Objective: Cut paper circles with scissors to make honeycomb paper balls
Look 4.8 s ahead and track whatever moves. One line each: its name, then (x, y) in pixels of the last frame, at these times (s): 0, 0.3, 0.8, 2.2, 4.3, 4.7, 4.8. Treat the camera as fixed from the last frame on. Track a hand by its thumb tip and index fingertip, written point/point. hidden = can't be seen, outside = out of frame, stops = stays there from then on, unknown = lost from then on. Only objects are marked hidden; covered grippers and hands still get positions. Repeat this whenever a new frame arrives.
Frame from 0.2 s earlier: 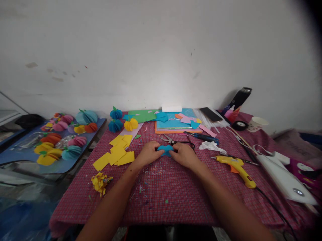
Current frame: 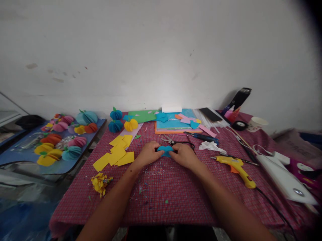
blue paper circle template: (165, 150) (165, 150) (166, 151) (165, 151) (173, 139) (172, 141) (170, 142)
left hand: (164, 151)/(158, 154) (163, 151)/(158, 154) (165, 153)/(160, 156) (116, 158)/(116, 162) (160, 142)/(160, 144) (159, 143)/(156, 145) (154, 142)/(151, 146)
right hand: (170, 151)/(174, 156) (170, 152)/(173, 155) (169, 150)/(172, 155) (169, 150)/(170, 152) (176, 140)/(174, 138) (175, 142)/(173, 135) (174, 142)/(173, 136)

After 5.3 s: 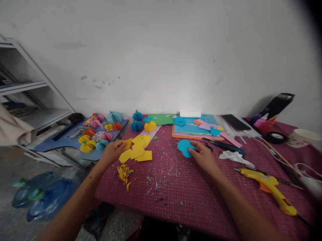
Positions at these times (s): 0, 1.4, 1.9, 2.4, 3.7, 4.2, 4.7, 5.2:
blue paper circle template: (185, 148) (183, 151) (183, 152) (183, 152) (183, 154) stops
left hand: (127, 145)/(128, 148) (134, 146)/(135, 144) (137, 142)/(137, 140) unknown
right hand: (189, 149)/(187, 143) (188, 153)/(184, 146) (187, 153)/(182, 147) (187, 153)/(182, 148) (186, 155)/(182, 150) stops

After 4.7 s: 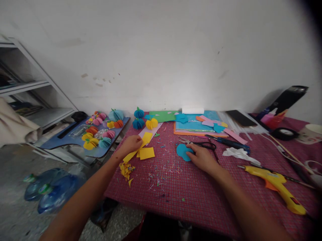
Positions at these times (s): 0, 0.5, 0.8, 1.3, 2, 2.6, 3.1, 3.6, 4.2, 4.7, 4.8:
blue paper circle template: (184, 152) (184, 152) (184, 151) (200, 138) (194, 137) stops
folded yellow paper piece: (141, 144) (140, 142) (139, 135) (181, 138) (185, 145) (185, 149) (183, 146) (183, 145) (184, 142) (187, 142) (186, 145)
small yellow paper piece: hidden hidden hidden hidden hidden hidden hidden hidden (175, 152) (159, 146) (159, 146)
left hand: (142, 142)/(142, 144) (138, 135)/(138, 138) (137, 130)/(137, 132) (178, 137)/(175, 133) (182, 142)/(180, 137) (183, 140)/(185, 139) (180, 140)/(183, 138) (184, 148)/(184, 141) (175, 149)/(179, 139) (174, 139)/(173, 133) (179, 142)/(178, 133)
right hand: (188, 153)/(184, 148) (188, 152)/(184, 148) (189, 151)/(185, 143) (203, 143)/(196, 140) (189, 146)/(191, 153) (186, 151)/(190, 153) (189, 146)/(190, 150) (191, 146)/(191, 149) (197, 142)/(196, 144) (198, 141)/(199, 145) (195, 144)/(196, 147)

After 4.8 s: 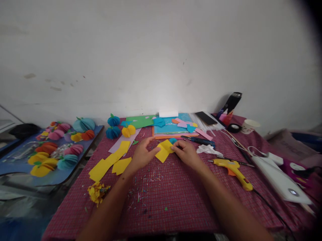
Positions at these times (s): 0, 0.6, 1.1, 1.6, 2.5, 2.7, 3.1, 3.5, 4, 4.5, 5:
blue paper circle template: (173, 141) (175, 141) (170, 147) (164, 154) (168, 148) (165, 150) (167, 149) (167, 151) (165, 153) (163, 145) (163, 147)
folded yellow paper piece: (164, 151) (161, 152) (162, 155) (159, 156) (161, 153) (158, 146) (163, 144) (164, 149) (164, 150) (162, 142) (163, 144)
left hand: (157, 148)/(156, 139) (157, 149)/(159, 149) (157, 151)/(161, 151) (163, 153)/(161, 150) (159, 148)/(158, 148) (155, 144)/(153, 145) (164, 151)/(162, 147) (164, 150)/(164, 156) (168, 156)/(166, 160) (162, 147)/(161, 150) (163, 150)/(163, 149)
right hand: (173, 147)/(174, 151) (177, 141)/(176, 146) (174, 150)/(175, 149) (168, 158)/(167, 157) (172, 147)/(173, 150) (169, 149)/(171, 151) (169, 148)/(171, 150) (171, 150)/(171, 152) (169, 153)/(170, 156) (167, 149)/(169, 154) (168, 148)/(172, 154)

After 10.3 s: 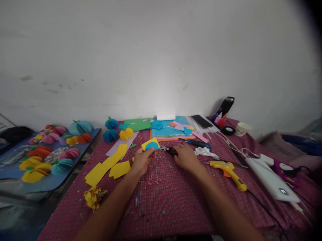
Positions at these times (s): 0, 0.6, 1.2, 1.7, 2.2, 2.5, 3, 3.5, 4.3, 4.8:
blue paper circle template: (152, 146) (149, 145) (142, 141) stops
black-handled scissors: (170, 150) (165, 151) (157, 152) (153, 154) stops
folded yellow paper piece: (150, 143) (147, 142) (139, 138) stops
left hand: (155, 148)/(153, 148) (153, 146)/(151, 146) (145, 142)/(144, 142) stops

